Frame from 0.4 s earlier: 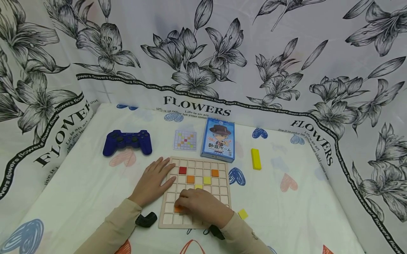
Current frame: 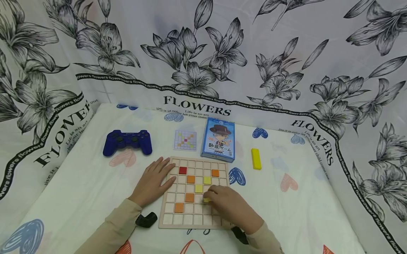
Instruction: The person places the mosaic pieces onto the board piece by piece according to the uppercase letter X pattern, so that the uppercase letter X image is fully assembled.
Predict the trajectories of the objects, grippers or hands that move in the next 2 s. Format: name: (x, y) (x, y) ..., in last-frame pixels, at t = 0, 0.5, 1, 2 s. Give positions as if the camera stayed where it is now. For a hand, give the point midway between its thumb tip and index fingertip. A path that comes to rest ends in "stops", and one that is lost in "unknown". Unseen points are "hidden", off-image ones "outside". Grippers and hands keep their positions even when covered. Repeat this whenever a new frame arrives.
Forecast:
yellow square mosaic tile: (243, 214) (243, 213) (245, 214) (218, 209)
right hand: (201, 203) (238, 216) (240, 218) (215, 215)

